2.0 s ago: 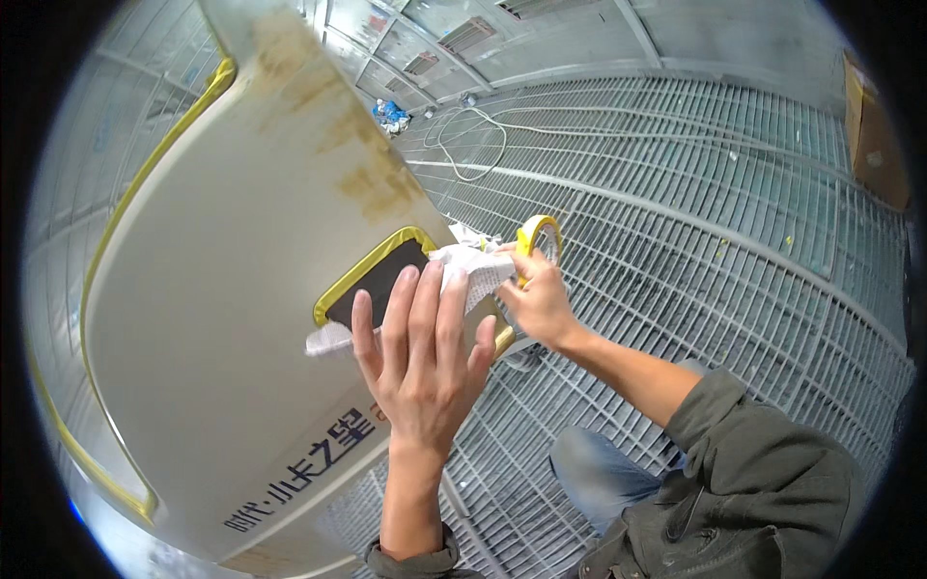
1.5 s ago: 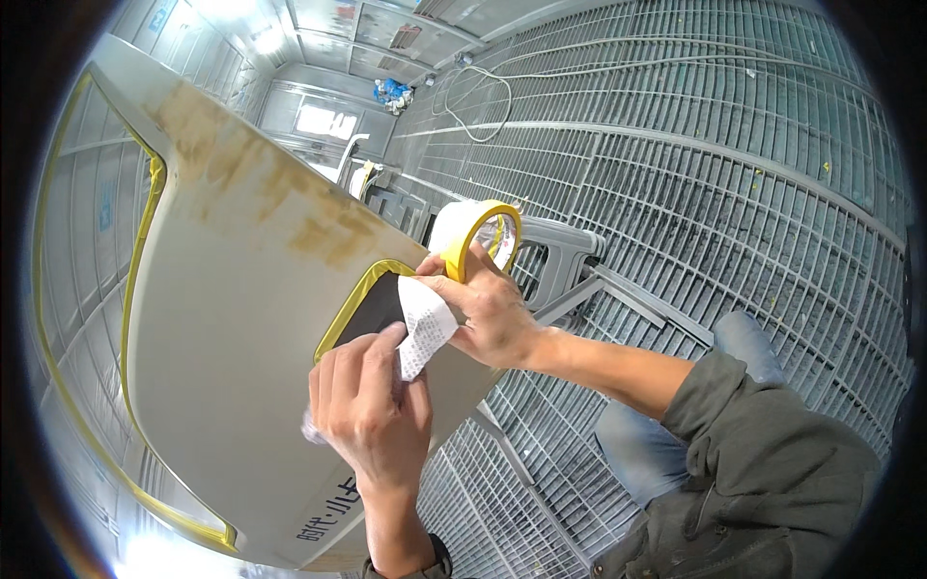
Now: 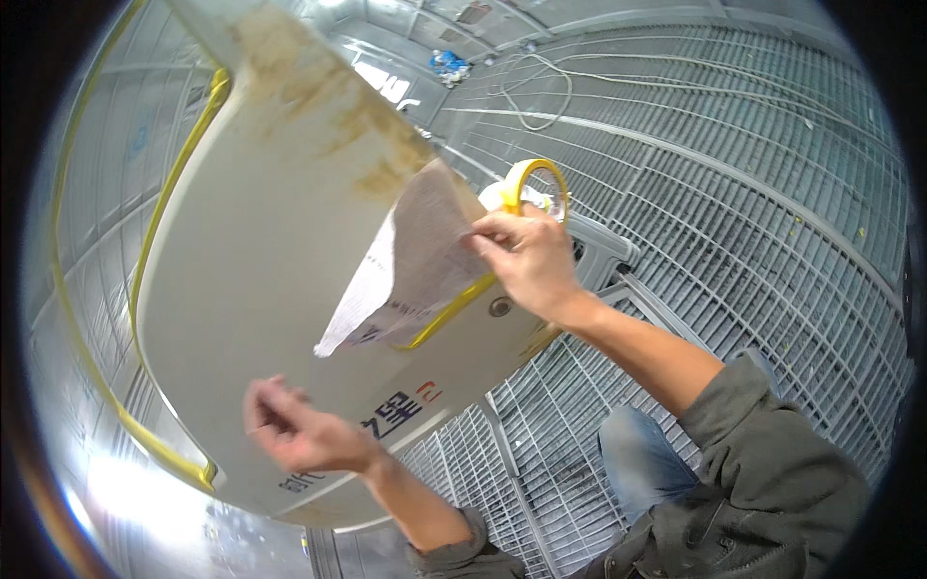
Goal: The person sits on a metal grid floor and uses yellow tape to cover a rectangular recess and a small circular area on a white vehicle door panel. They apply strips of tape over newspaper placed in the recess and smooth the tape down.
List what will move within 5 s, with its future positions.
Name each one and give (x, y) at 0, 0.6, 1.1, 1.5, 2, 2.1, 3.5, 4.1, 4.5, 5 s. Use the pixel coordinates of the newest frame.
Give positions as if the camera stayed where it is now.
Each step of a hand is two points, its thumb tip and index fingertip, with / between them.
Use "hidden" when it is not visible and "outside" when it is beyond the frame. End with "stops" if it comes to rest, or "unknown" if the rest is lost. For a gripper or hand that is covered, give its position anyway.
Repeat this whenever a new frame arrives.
yellow masking tape roll: (536, 194) (523, 196) (535, 177) (347, 186) (338, 176) (338, 177) (560, 245) (565, 251) (535, 241) (541, 199)
piece of newspaper: (410, 268) (416, 259) (409, 276) (415, 298) (410, 273) (409, 275) (418, 249) (428, 265) (421, 281) (402, 269)
left hand: (282, 374)/(272, 365) (376, 313)/(384, 311) (390, 323)/(384, 312) (402, 317)/(388, 308) (415, 310)/(391, 302) (413, 313)/(387, 305) (415, 229)/(376, 193) (398, 228)/(390, 244) (386, 223)/(380, 237) (302, 293)/(282, 300)
right hand: (471, 247)/(472, 234) (477, 215)/(480, 210) (439, 228)/(437, 181) (395, 282)/(374, 261) (351, 260)/(383, 241) (354, 261)/(383, 242) (484, 264)/(479, 249) (470, 273)/(474, 246) (448, 273)/(452, 255) (453, 242)/(461, 231)

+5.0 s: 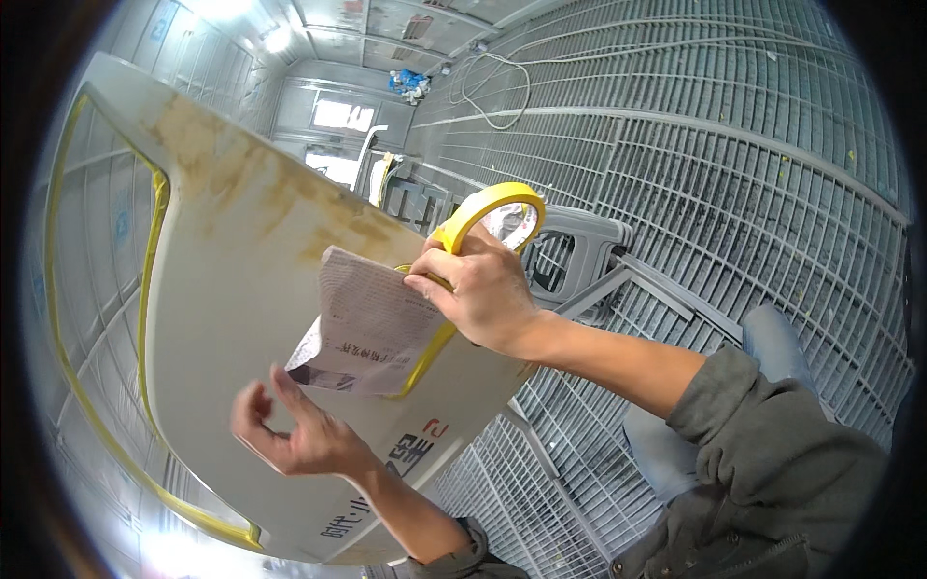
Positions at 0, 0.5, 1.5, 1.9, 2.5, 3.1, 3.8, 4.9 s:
yellow masking tape roll: (492, 221) (455, 236) (463, 251) (470, 258) (446, 235) (460, 226) (477, 226) (474, 235)
piece of newspaper: (369, 327) (377, 333) (402, 343) (410, 339) (419, 344) (407, 329) (402, 333) (422, 324)
left hand: (281, 371)/(265, 382) (352, 374)/(357, 364) (374, 391)/(372, 385) (427, 402)/(389, 380) (407, 398)/(396, 385) (370, 366)/(367, 362) (359, 365)/(349, 373) (402, 301)/(393, 287)
right hand: (413, 289)/(419, 276) (407, 284)/(410, 275) (425, 297)/(427, 280) (449, 300)/(437, 273) (446, 314)/(436, 298) (426, 286)/(427, 263) (422, 279)/(431, 259) (416, 300)/(411, 281)

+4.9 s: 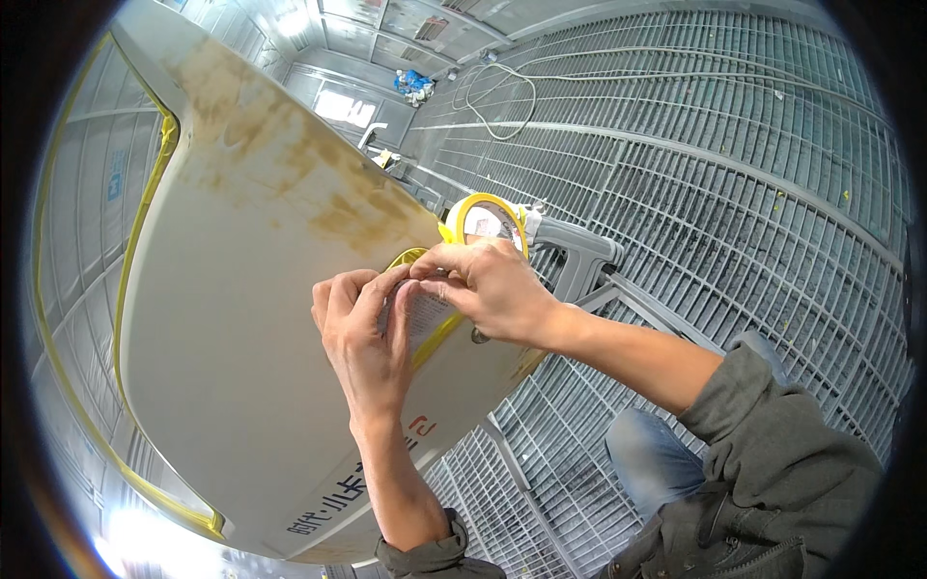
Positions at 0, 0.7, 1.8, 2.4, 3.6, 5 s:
yellow masking tape roll: (488, 229) (512, 227) (365, 272) (344, 275) (492, 194) (454, 275)
piece of newspaper: (426, 313) (427, 306) (395, 344) (406, 337) (414, 312) (415, 314)
left hand: (408, 287)/(401, 270) (400, 278)/(391, 273) (378, 361)/(372, 358) (371, 347)/(378, 340) (361, 345)/(352, 343) (364, 337)/(358, 334)
right hand: (421, 288)/(418, 269) (431, 279)/(441, 268) (369, 347)/(354, 339) (367, 349)/(359, 340) (432, 264)/(428, 241) (442, 303)/(421, 255)

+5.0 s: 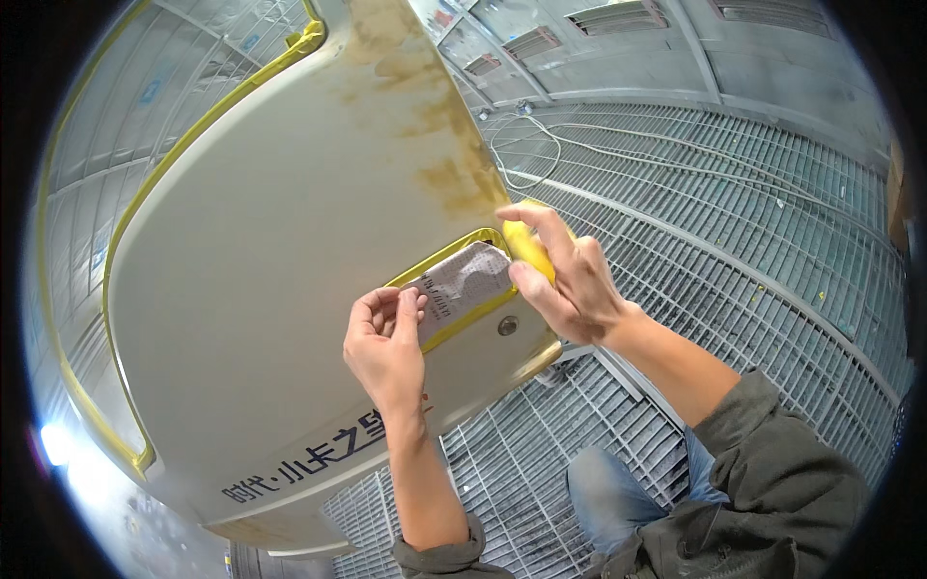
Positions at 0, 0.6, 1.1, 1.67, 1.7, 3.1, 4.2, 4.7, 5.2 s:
yellow masking tape roll: (529, 252) (480, 303) (535, 258) (584, 217) (586, 217) (567, 243) (581, 266) (573, 256) (434, 202)
piece of newspaper: (462, 287) (431, 285) (462, 294) (451, 294) (451, 294) (483, 274) (455, 278) (452, 289) (440, 295)
left hand: (411, 292)/(403, 289) (434, 320)/(426, 308) (398, 290)/(402, 300) (387, 291)/(380, 300) (386, 293)/(378, 301) (483, 312)/(473, 253) (490, 291)/(489, 260) (426, 344)/(410, 311) (425, 325)/(421, 345)
right hand: (511, 272)/(504, 229) (473, 352)/(427, 303) (506, 245)/(522, 240) (503, 245)/(504, 244) (503, 246)/(505, 244) (542, 231)/(531, 231) (592, 254)/(574, 255) (583, 270)/(555, 245) (432, 296)/(371, 215)

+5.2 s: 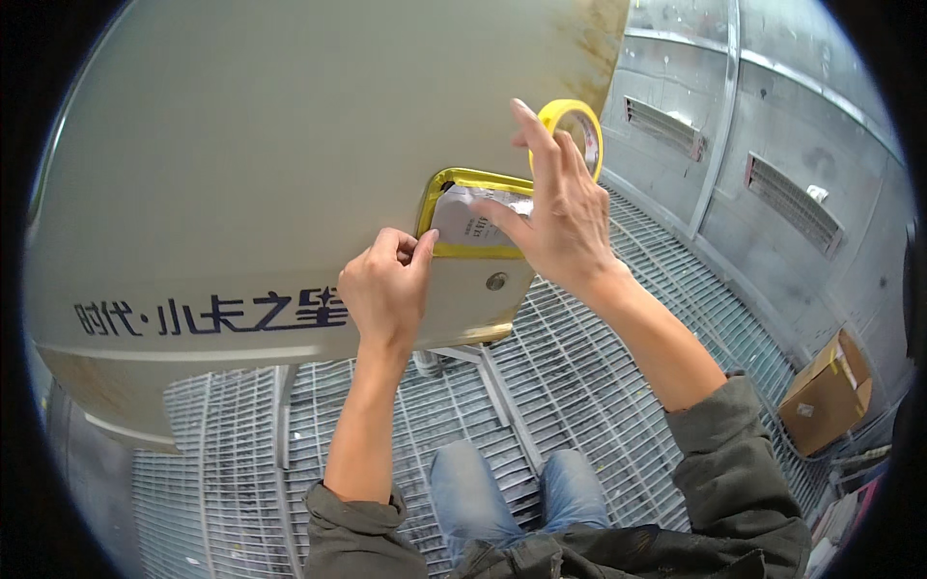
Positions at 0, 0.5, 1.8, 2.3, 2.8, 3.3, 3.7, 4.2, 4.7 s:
yellow masking tape roll: (568, 142) (522, 228) (538, 155) (493, 123) (491, 117) (489, 140) (500, 172) (513, 213) (525, 254)
left hand: (431, 235)/(410, 252) (445, 272)/(432, 290) (453, 253)/(455, 260) (438, 232)/(447, 244) (438, 221)/(422, 244) (430, 199)/(412, 218) (440, 174)/(418, 195) (432, 229)/(410, 251) (449, 257)/(442, 275)
right hand: (480, 210)/(517, 108) (530, 237)/(507, 179) (523, 214)/(527, 199) (490, 188)/(487, 181) (472, 175)/(475, 173) (468, 186)/(477, 180) (509, 111)/(497, 112) (541, 156)/(528, 159) (494, 249)/(490, 234)

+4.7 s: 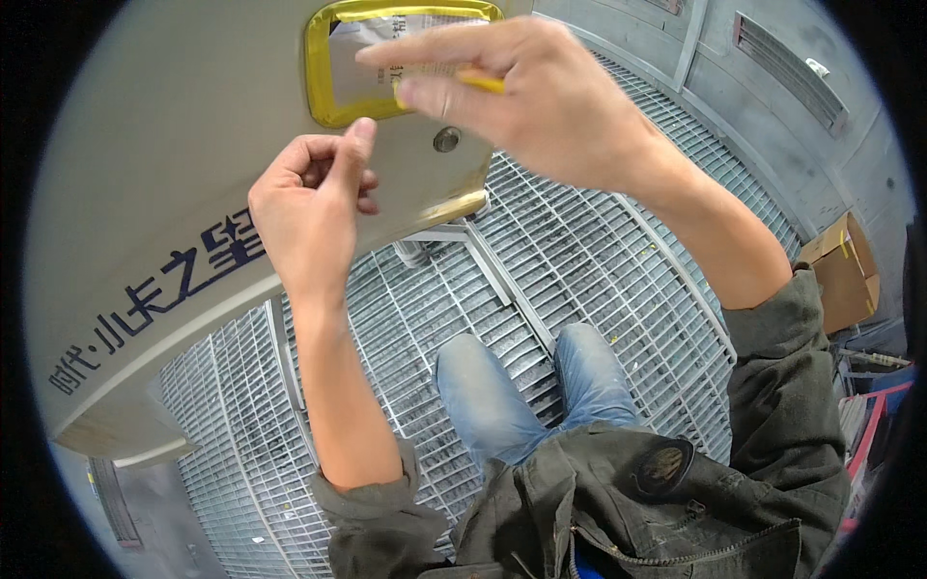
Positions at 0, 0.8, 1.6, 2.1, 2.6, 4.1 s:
yellow masking tape roll: (461, 85) (533, 81) hidden hidden hidden (543, 60)
piece of newspaper: (391, 61) (391, 61) (391, 61) (391, 61) (391, 61) (452, 62)
short piece of yellow tape: hidden (313, 96) (322, 30) (316, 26) (327, 28) hidden
left hand: (359, 125)/(360, 151) (296, 101)/(297, 104) (312, 39)/(321, 49) (313, 33)/(301, 65) (306, 41)/(293, 80) (449, 51)/(452, 38)
right hand: (405, 88)/(402, 73) (517, 24)/(498, 26) (369, 12)/outside (361, 12)/outside (375, 9)/outside (460, 62)/(485, 60)

